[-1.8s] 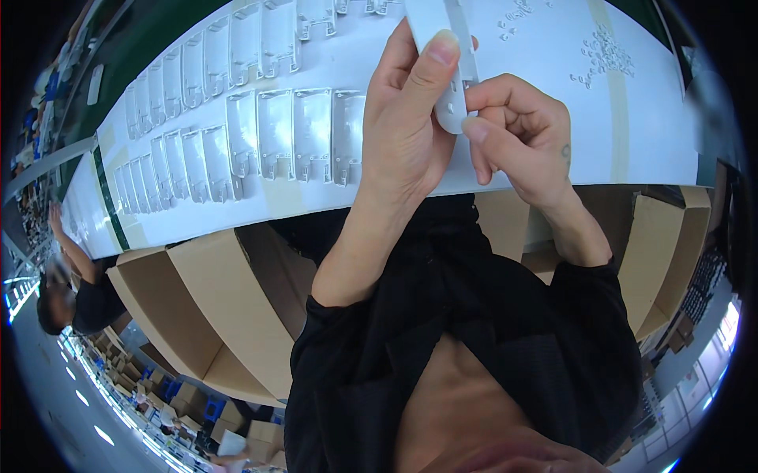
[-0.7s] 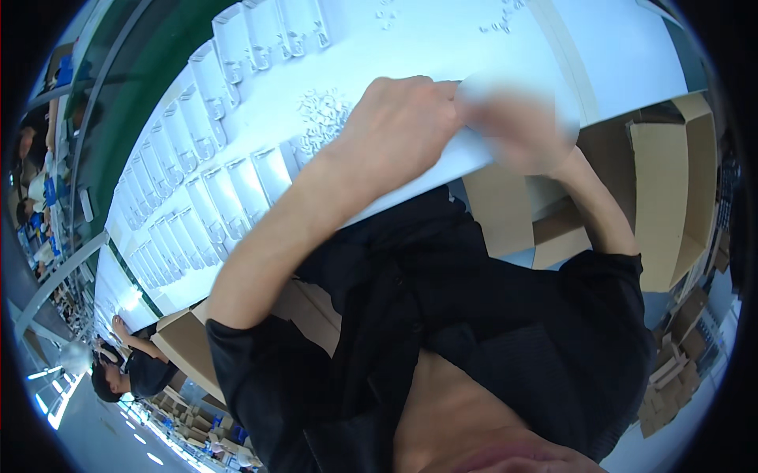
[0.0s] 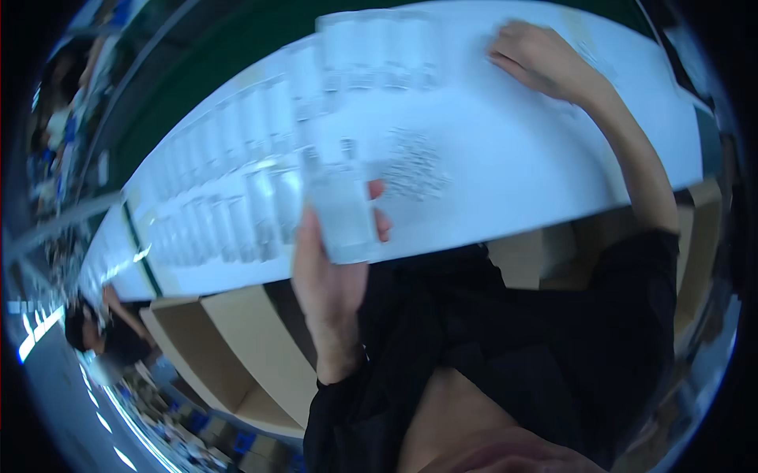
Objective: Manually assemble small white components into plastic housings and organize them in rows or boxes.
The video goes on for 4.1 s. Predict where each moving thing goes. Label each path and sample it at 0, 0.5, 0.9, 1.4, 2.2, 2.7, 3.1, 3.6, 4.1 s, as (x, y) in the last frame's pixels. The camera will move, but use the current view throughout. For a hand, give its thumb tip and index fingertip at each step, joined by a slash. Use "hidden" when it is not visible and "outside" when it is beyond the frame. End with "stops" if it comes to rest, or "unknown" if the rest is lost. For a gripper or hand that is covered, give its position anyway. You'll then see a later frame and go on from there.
white plastic housing: (341, 207) (329, 189) (355, 181) (380, 186) (212, 58) hidden hidden hidden hidden
white plastic housing: (364, 190) (364, 190) (364, 190) (364, 190) (364, 190) (364, 190) (364, 190) (364, 194) (325, 248)
left hand: (327, 215)/(342, 166) (339, 189)/(348, 153) (372, 182)/(367, 142) (394, 199)/(392, 140) (364, 211)/(334, 195) (359, 212)/(339, 199) (350, 194)/(338, 181) (336, 201)/(324, 189) (282, 240)/(299, 199)
right hand: (503, 54)/(506, 52) (517, 57)/(520, 59) (496, 54)/(493, 63) (395, 161)/(390, 169) (288, 7)/(300, 27) (350, 70)/(356, 69) (428, 129)/(425, 123) (445, 116)/(443, 114) (438, 103)/(440, 96)

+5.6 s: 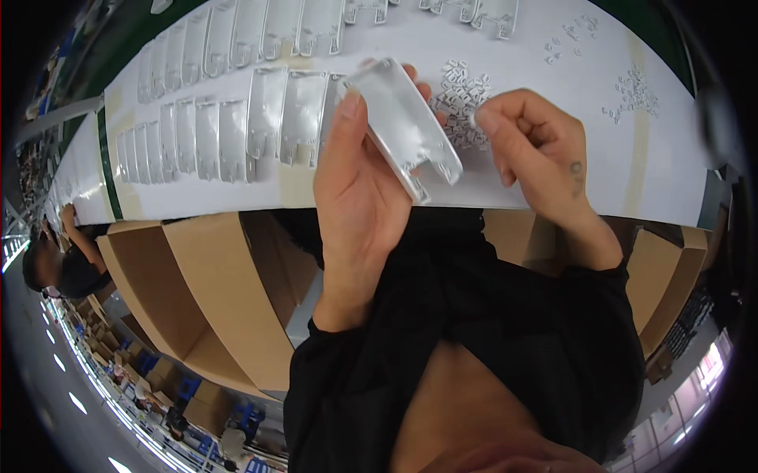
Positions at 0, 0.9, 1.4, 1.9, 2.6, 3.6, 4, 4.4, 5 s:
white plastic housing: (403, 124) (418, 111) (385, 135) (349, 173) (370, 135) (421, 115) (340, 56) outside hidden
white plastic housing: (335, 101) (335, 101) (335, 101) (335, 101) (335, 101) (335, 101) (335, 101) (335, 101) (254, 146)
small white plastic component: (473, 119) (436, 162) (413, 188) hidden hidden hidden hidden hidden hidden
left hand: (354, 107)/(389, 73) (408, 79)/(407, 52) (357, 144)/(336, 72) (297, 212)/(295, 172) (314, 173)/(323, 124) (398, 141)/(375, 85) (319, 90)/(285, 48) (357, 95)/(316, 73) (309, 166)/(275, 152)
right hand: (477, 140)/(473, 130) (435, 180)/(429, 173) (425, 215)/(421, 206) (464, 112)/(457, 108) (451, 86)/(459, 91) (414, 98)/(399, 96) (305, 28)/(308, 43) outside outside

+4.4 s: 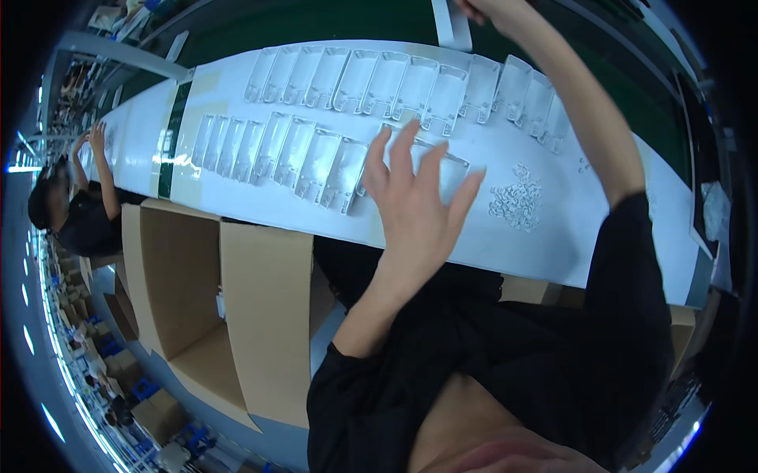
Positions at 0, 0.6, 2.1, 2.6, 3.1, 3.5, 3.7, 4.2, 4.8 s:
white plastic housing: (451, 175) (379, 180) (452, 195) (457, 184) (465, 186) (446, 192) (422, 212) (399, 209) (471, 216)
left hand: (464, 169)/(439, 143) (423, 209)/(397, 190) (459, 199)/(457, 173) (448, 182)/(459, 155) (462, 187)/(465, 154) (416, 204)/(444, 167) (381, 217)/(399, 179) (373, 223)/(389, 187) (474, 231)/(460, 191)
right hand: (454, 61)/(456, 70) (479, 94)/(482, 96) (493, 198)/(489, 193) unknown

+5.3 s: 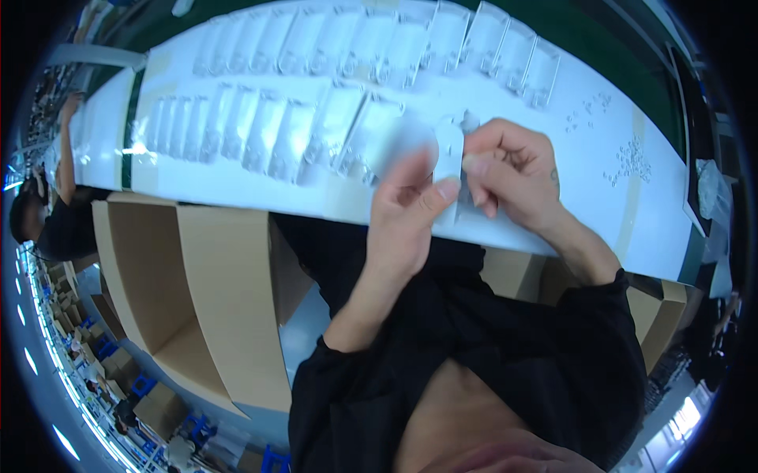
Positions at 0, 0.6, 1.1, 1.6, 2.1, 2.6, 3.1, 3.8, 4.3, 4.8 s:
white plastic housing: (541, 73) (541, 73) (511, 116) (396, 130) (416, 142) (420, 145) (456, 139) (466, 139) (451, 137) (464, 161)
left hand: (455, 187)/(445, 143) (461, 175)/(458, 151) (466, 136)/(481, 120) (380, 147)/(406, 119) (409, 158)/(420, 130) (421, 159)/(423, 129) (461, 159)/(459, 129) (469, 158)/(467, 126) (468, 158)/(457, 121) (478, 187)/(457, 138)
right hand: (469, 146)/(462, 149) outside/(570, 8) (546, 70)/(547, 65) (526, 140)/(523, 134) (541, 126)/(543, 128) (542, 130)/(542, 128) (483, 186)/(475, 182) (482, 179)/(474, 178) (494, 165)/(487, 162) (492, 166)/(487, 158)

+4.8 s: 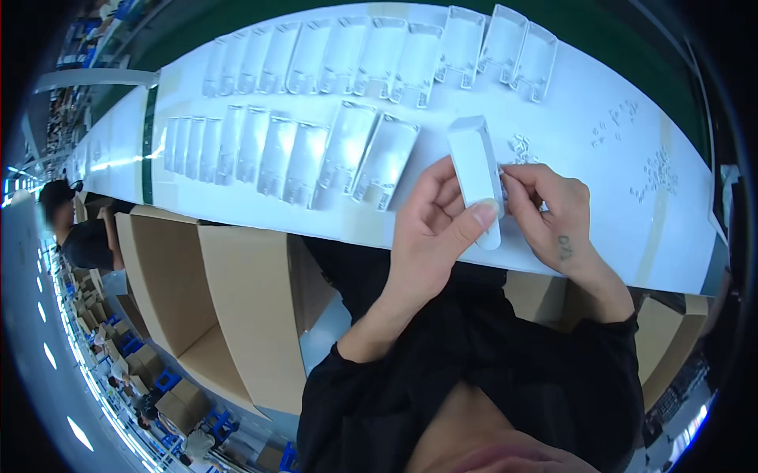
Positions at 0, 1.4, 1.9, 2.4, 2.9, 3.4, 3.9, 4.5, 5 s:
white plastic housing: (476, 177) (473, 155) (444, 231) (436, 200) (444, 190) (470, 176) (492, 178) outside outside
white plastic housing: (534, 61) (534, 61) (534, 61) (534, 61) (534, 61) (534, 61) (534, 61) (541, 46) (392, 96)
left hand: (489, 211)/(468, 154) (493, 198)/(476, 137) (412, 230)/(426, 180) (391, 219)/(409, 180) (408, 205)/(425, 166) (451, 187)/(452, 155) (490, 201)/(488, 158) (543, 85)/(526, 58) (411, 128)/(373, 76)
right hand: (507, 183)/(502, 173) (502, 224)/(496, 222) (517, 207)/(511, 204) (531, 142)/(533, 140) (540, 138)/(545, 139) (527, 151)/(522, 155) (519, 167)/(506, 171) outside/(588, 18) (503, 67)/(506, 61)

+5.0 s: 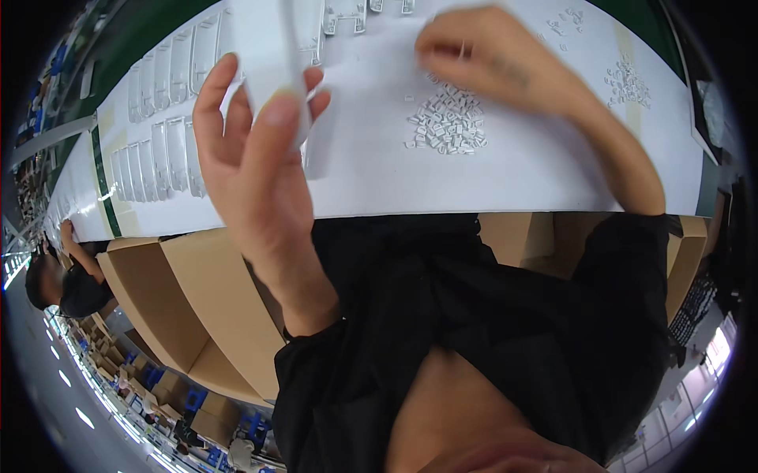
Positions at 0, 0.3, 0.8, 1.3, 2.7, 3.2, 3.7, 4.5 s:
white plastic housing: (270, 59) (321, 128) (401, 139) (352, 131) (387, 138) (374, 203) (334, 192) (391, 172)
left hand: (307, 85)/(273, 44) (287, 194)/(339, 95) (387, 178)/(393, 101) (396, 172)/(368, 106) (378, 148)/(400, 104) (329, 217)/(353, 159) (312, 206)/(320, 153) (396, 186)/(390, 127)
right hand: (437, 3)/outside (439, 90)/(443, 90) (428, 136)/(441, 128) (438, 133)/(436, 132) (402, 204)/(403, 198) (442, 194)/(432, 193) (446, 125)/(445, 114) (410, 148)/(402, 140)

